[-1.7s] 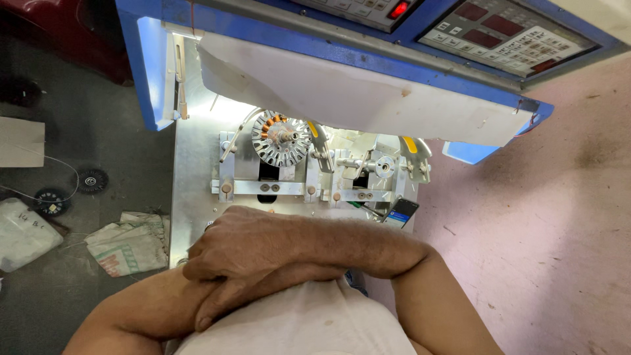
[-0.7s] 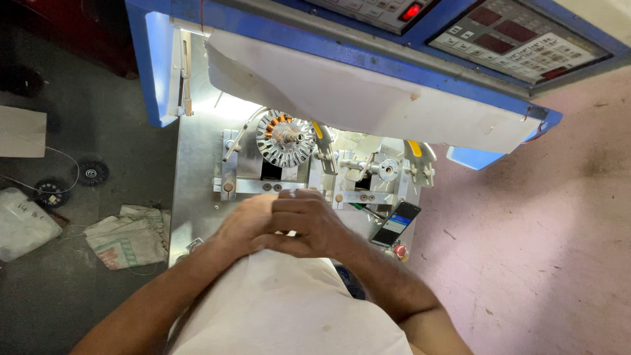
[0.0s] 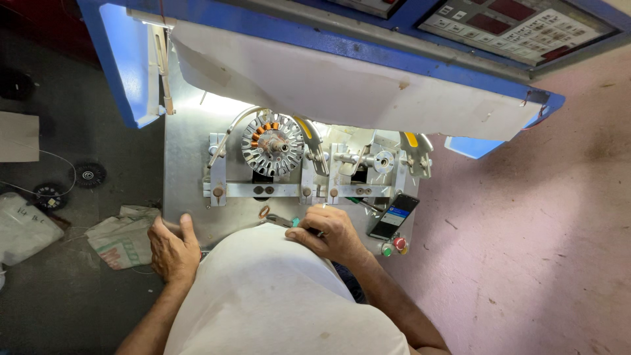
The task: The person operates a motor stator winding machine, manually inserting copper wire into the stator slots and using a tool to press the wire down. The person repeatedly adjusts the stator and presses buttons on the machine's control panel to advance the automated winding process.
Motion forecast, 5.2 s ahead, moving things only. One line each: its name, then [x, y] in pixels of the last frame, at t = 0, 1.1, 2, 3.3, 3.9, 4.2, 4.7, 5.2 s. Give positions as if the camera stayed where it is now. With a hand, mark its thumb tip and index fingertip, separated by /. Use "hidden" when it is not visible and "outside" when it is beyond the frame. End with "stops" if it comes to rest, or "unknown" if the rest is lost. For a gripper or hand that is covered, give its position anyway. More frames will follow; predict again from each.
round motor stator with copper coils: [273, 144] [273, 144] [264, 156] [259, 154] [259, 156] [256, 156] stops
left hand: [189, 219]/[160, 218] [193, 217]/[161, 215] [235, 163]/[244, 156] [240, 143]/[255, 132] [240, 144]/[251, 125] [239, 144]/[253, 130] [239, 143]/[251, 129] [239, 146]/[258, 128]
right hand: [287, 238]/[303, 235] [286, 237]/[303, 235] [257, 110]/[265, 107] [271, 127]/[270, 126] [267, 126]/[268, 123] [270, 125]/[264, 115] [268, 123]/[261, 115] [262, 127]/[254, 122]

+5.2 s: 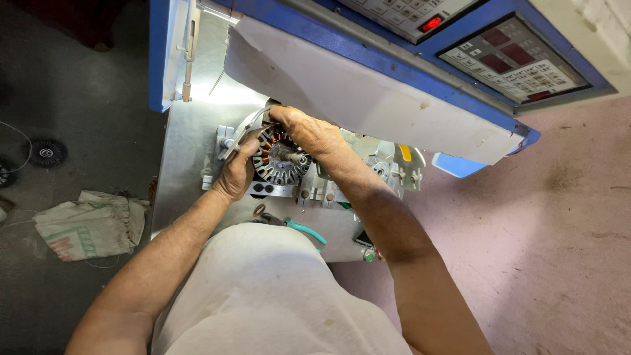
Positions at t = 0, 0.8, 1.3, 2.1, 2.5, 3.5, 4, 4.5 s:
round motor stator with copper coils: [281, 154] [283, 154] [282, 154] [280, 153] [283, 154] [293, 129] stops
left hand: [257, 142]/[273, 127] [257, 141]/[273, 128] [255, 138]/[272, 127] [256, 137]/[270, 133] [259, 140]/[276, 139] [199, 241]/[181, 224] [194, 253]/[184, 236] [197, 259]/[183, 227]
right hand: [278, 126]/[271, 121] [283, 119]/[279, 111] [284, 119]/[281, 114] [291, 142]/[294, 139] [309, 131]/[296, 123] [372, 149]/[373, 145] [362, 167]/[361, 162] [357, 174]/[358, 169]

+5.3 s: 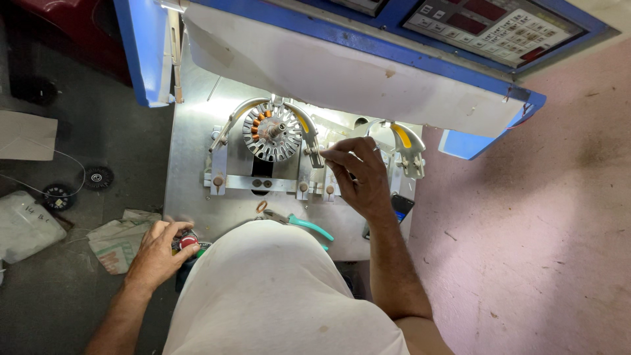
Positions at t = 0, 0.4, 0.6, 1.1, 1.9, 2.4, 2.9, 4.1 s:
left hand: [199, 250]/[191, 227] [199, 248]/[190, 224] [198, 248]/[190, 224] [197, 248]/[189, 226] [178, 161]/[166, 165] [178, 160]/[165, 166] [178, 160]/[165, 166] [223, 135]/[213, 128]
right hand: [327, 158]/[325, 151] [325, 160]/[321, 155] [323, 165]/[318, 158] [309, 189]/[300, 182] [305, 215]/[297, 208] [307, 234]/[308, 218] [306, 240]/[311, 215] [309, 157]/[313, 140]

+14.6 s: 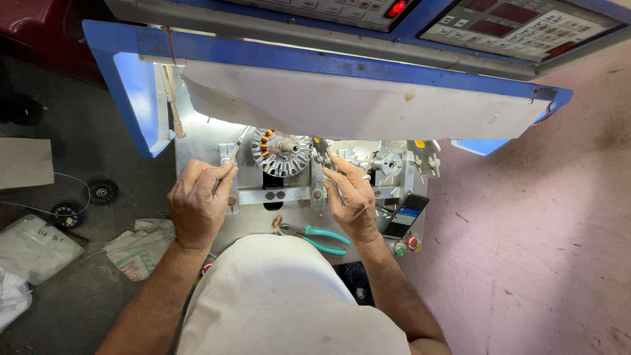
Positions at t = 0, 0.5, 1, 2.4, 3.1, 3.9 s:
left hand: [236, 169]/[227, 168] [235, 169]/[227, 168] [234, 178]/[224, 175] [221, 223]/[196, 208] stops
right hand: [325, 182]/[325, 170] [324, 183]/[325, 170] [325, 187]/[326, 173] [331, 198]/[335, 183] stops

